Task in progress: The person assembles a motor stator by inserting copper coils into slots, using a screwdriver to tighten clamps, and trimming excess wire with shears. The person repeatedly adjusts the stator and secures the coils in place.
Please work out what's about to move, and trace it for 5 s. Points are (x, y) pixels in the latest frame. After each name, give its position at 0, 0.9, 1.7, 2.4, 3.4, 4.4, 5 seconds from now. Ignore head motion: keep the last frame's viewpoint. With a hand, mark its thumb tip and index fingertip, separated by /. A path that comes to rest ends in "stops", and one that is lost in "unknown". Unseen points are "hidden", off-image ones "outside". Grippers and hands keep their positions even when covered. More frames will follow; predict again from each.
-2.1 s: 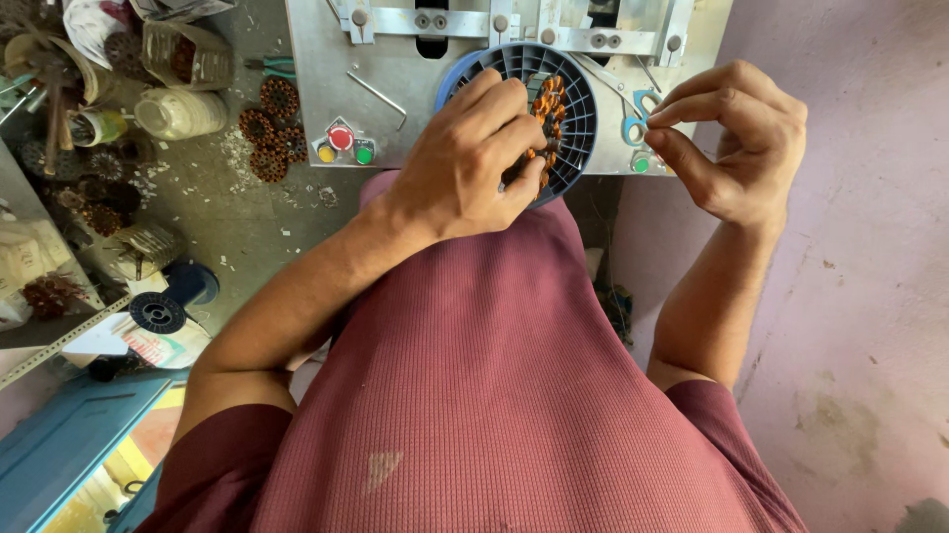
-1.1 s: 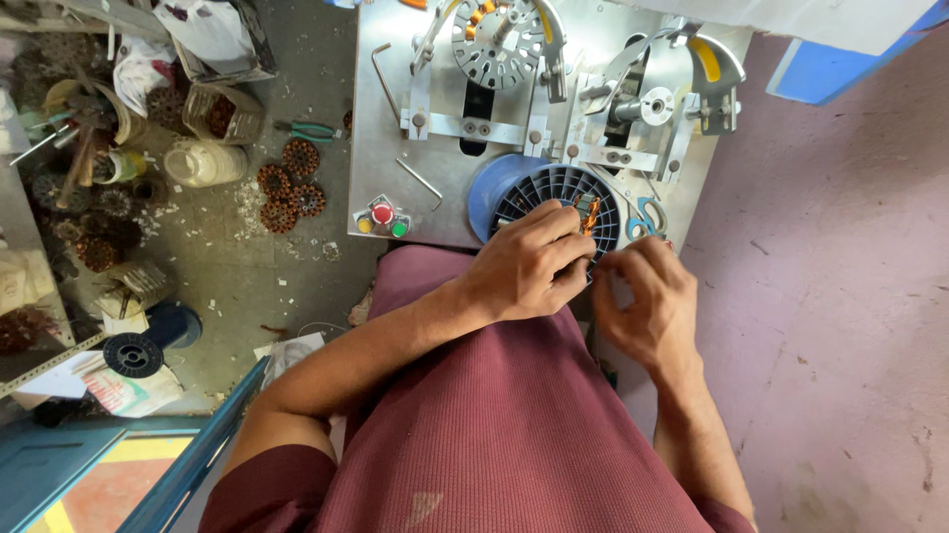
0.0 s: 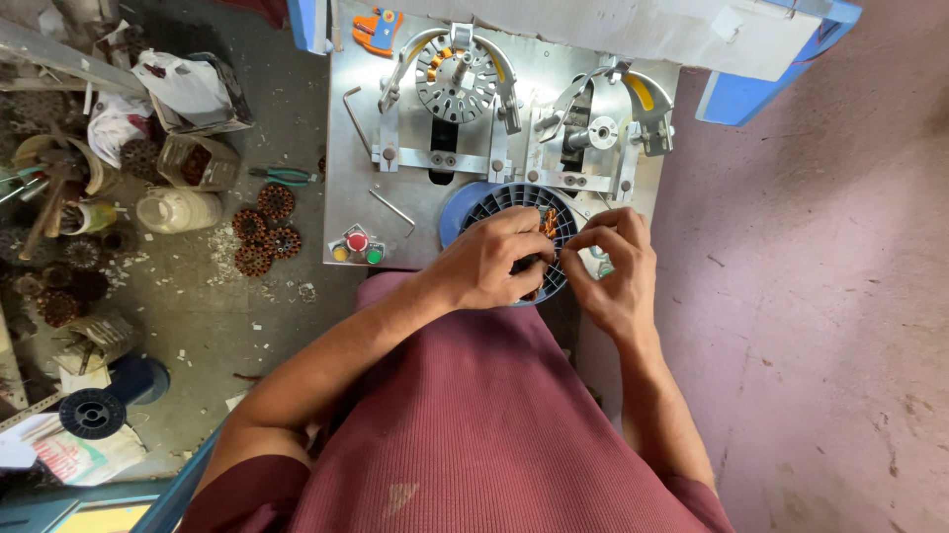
copper-wound stator with shaft: (544, 237) (530, 274) (529, 270) (558, 242) stops
left hand: (540, 269)/(541, 257) (539, 266)/(540, 258) (537, 264)/(535, 255) (558, 256)/(555, 249) stops
right hand: (566, 259)/(571, 254) (714, 231)/(700, 179) (646, 344)/(645, 333) (579, 263)/(584, 255) (567, 267)/(575, 256) stops

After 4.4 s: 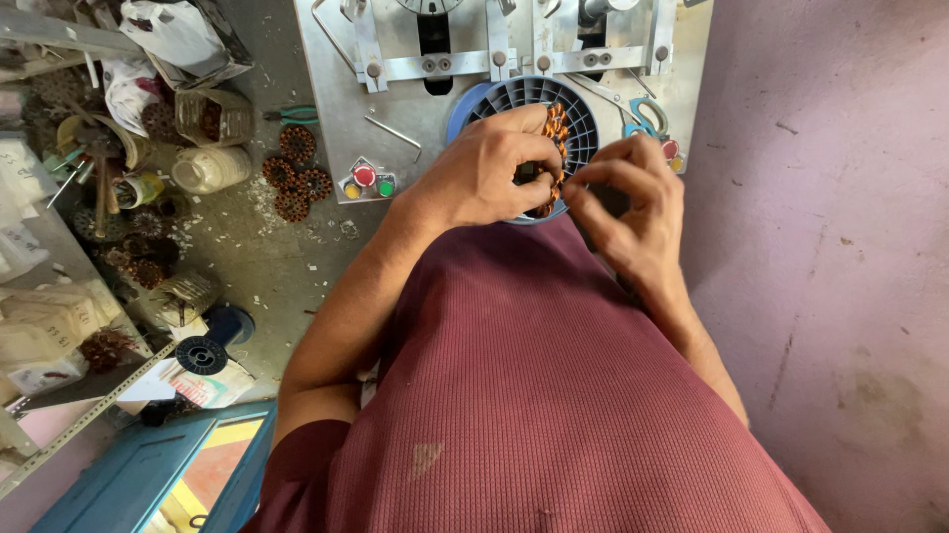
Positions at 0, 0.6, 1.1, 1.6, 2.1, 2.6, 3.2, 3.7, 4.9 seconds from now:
copper-wound stator with shaft: (549, 157) (547, 155) (540, 184) (562, 183) (570, 176) (560, 176) (583, 173) (569, 193) (548, 188)
blue-handled scissors: (633, 113) (633, 113) (633, 113) (633, 113) (633, 113) (633, 113) (641, 124) (692, 203) (575, 294)
left hand: (546, 182)/(548, 174) (545, 186)/(548, 176) (551, 170)/(549, 160) (560, 178)/(574, 145) (510, 140)/(509, 144) (528, 175)/(535, 160) (490, 135)/(486, 131) (601, 176)/(597, 173) (607, 167)/(606, 155)
right hand: (567, 189)/(573, 174) (567, 186)/(574, 171) (598, 180)/(604, 172) (581, 156)/(584, 150) (583, 184)/(595, 171) (667, 144)/(674, 142) (653, 149)/(655, 127) (679, 211)/(698, 195) (574, 336)/(568, 320)

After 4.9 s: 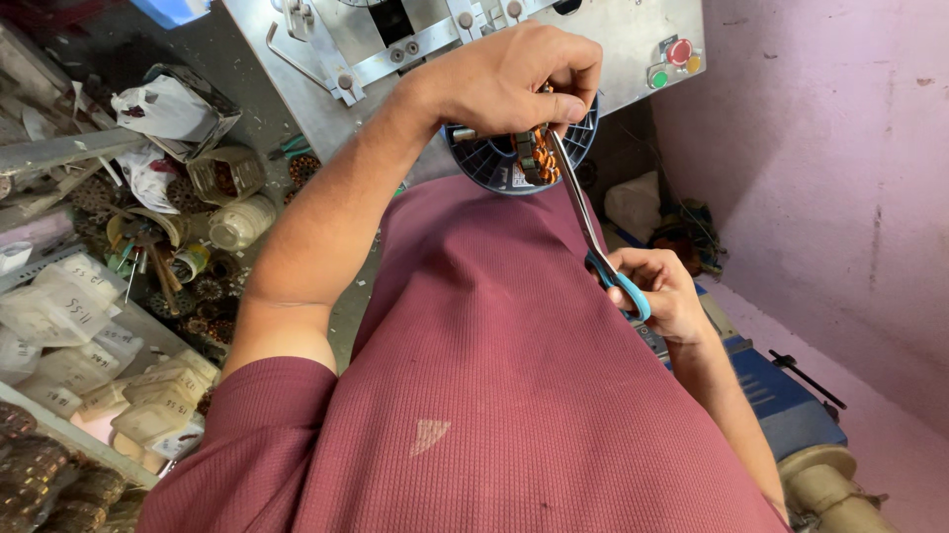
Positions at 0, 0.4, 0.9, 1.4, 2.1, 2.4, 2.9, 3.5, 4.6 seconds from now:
copper-wound stator with shaft: (537, 148) (536, 148) (542, 136) (536, 143) (538, 147) (534, 144) (533, 139) (509, 135) (509, 135)
blue-handled scissors: (598, 252) (594, 249) (620, 245) (609, 255) (601, 237) (596, 233) (594, 233) (617, 66) (589, 41)
left hand: (579, 116)/(574, 103) (578, 114)/(572, 101) (549, 97)/(551, 79) (545, 127)/(550, 117) (576, 120)/(571, 110) (572, 121)/(568, 107) (590, 90)/(583, 84) (353, 160)/(348, 159) (352, 147)/(347, 146)
right hand: (609, 296)/(599, 279) (604, 294)/(597, 279) (627, 295)/(608, 274) (613, 302)/(603, 285) (610, 287)/(599, 270) (615, 284)/(602, 270) (608, 275)/(603, 259) (626, 85)/(637, 81) (559, 76)/(563, 54)

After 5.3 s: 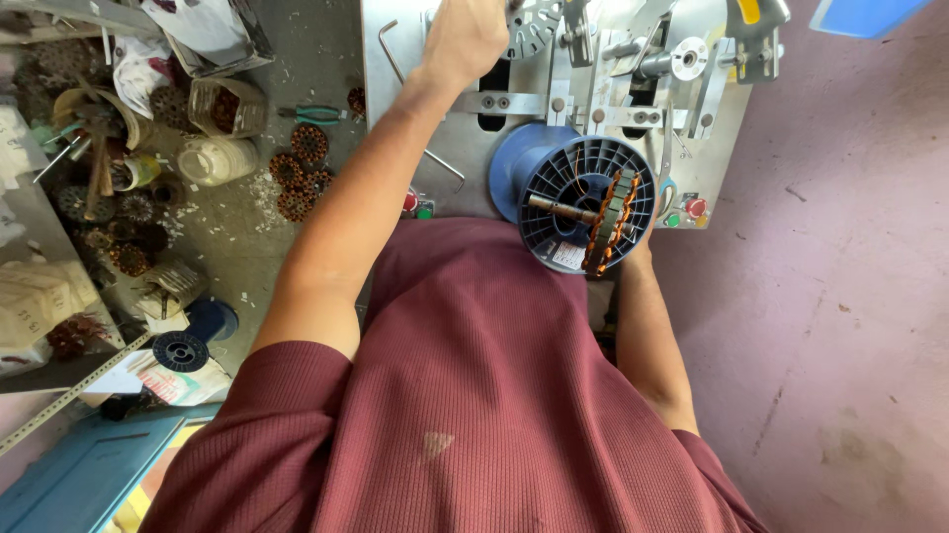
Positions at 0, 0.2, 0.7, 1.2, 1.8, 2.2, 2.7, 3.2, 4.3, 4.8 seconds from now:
left hand: (497, 4)/(493, 13) outside outside/(499, 10) unknown
right hand: (624, 184)/(625, 173) (620, 184)/(622, 180) (669, 120)/(674, 120) (664, 121)/(668, 119) (646, 61)/(652, 55) (588, 11)/outside (439, 289)/(427, 268) (410, 206)/(408, 183) (434, 216)/(434, 200) (431, 216)/(433, 201)

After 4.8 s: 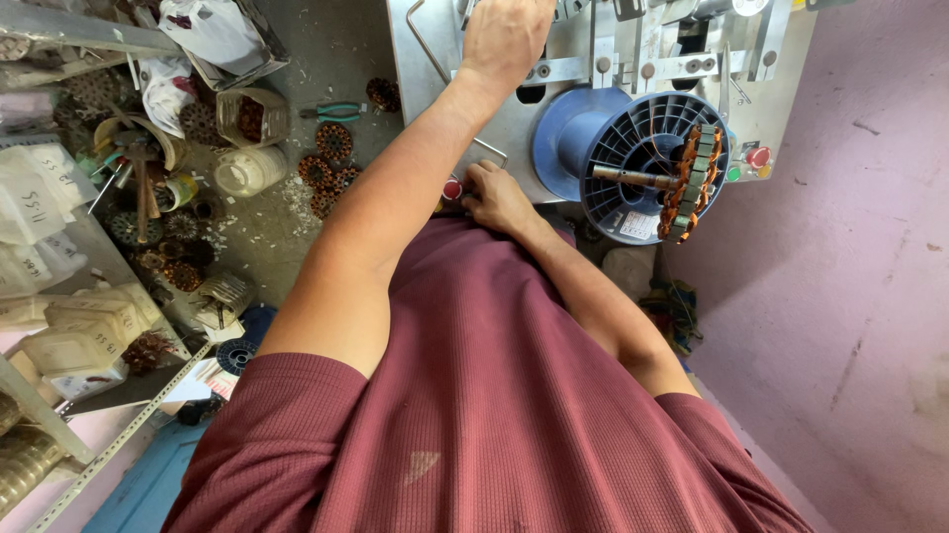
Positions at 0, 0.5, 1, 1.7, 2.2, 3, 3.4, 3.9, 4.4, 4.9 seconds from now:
short piece of thin wire: hidden hidden hidden hidden hidden (564, 201) (547, 224) (524, 220) (512, 221) (515, 224)
left hand: (532, 8)/(542, 3) (536, 10)/(544, 4) (507, 35)/(506, 20) (558, 207)/(563, 187) (569, 170)/(571, 160) (567, 203)/(563, 201) (541, 234)/(542, 217) (510, 217)/(507, 215) (498, 213)/(500, 212) (499, 222)/(496, 218)
right hand: (466, 202)/(467, 186) (465, 203)/(468, 186) (458, 231)/(453, 193) (618, 211)/(598, 166) (632, 190)/(611, 145) (584, 207)/(577, 200) (559, 218)/(559, 220) (540, 213)/(539, 206) (523, 223)/(525, 221) (520, 231)/(527, 230)

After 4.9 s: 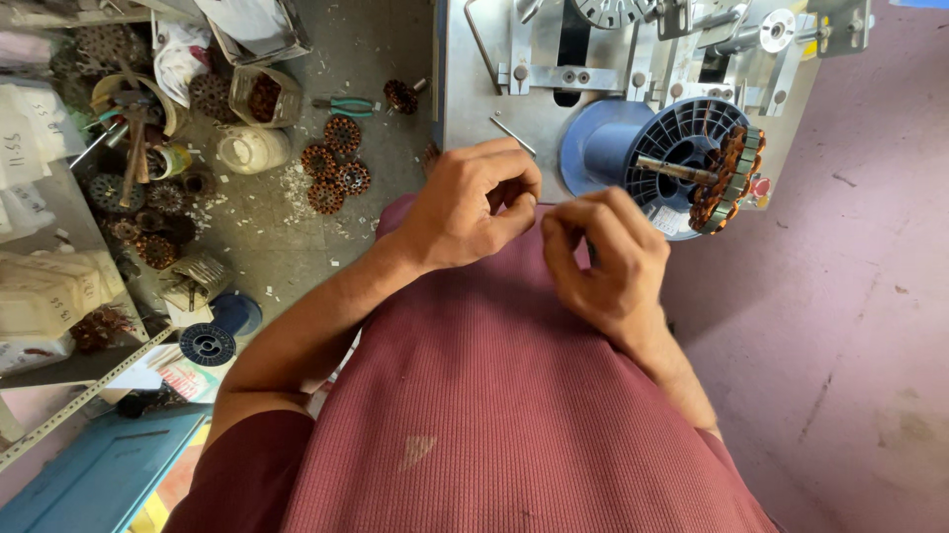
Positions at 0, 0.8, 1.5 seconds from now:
short piece of thin wire: (546, 204) (535, 200) (627, 233)
left hand: (530, 200)/(527, 195) (522, 202)/(525, 195) (623, 239)/(617, 234)
right hand: (549, 213)/(559, 211) (549, 211)/(557, 187) (627, 236)/(639, 225)

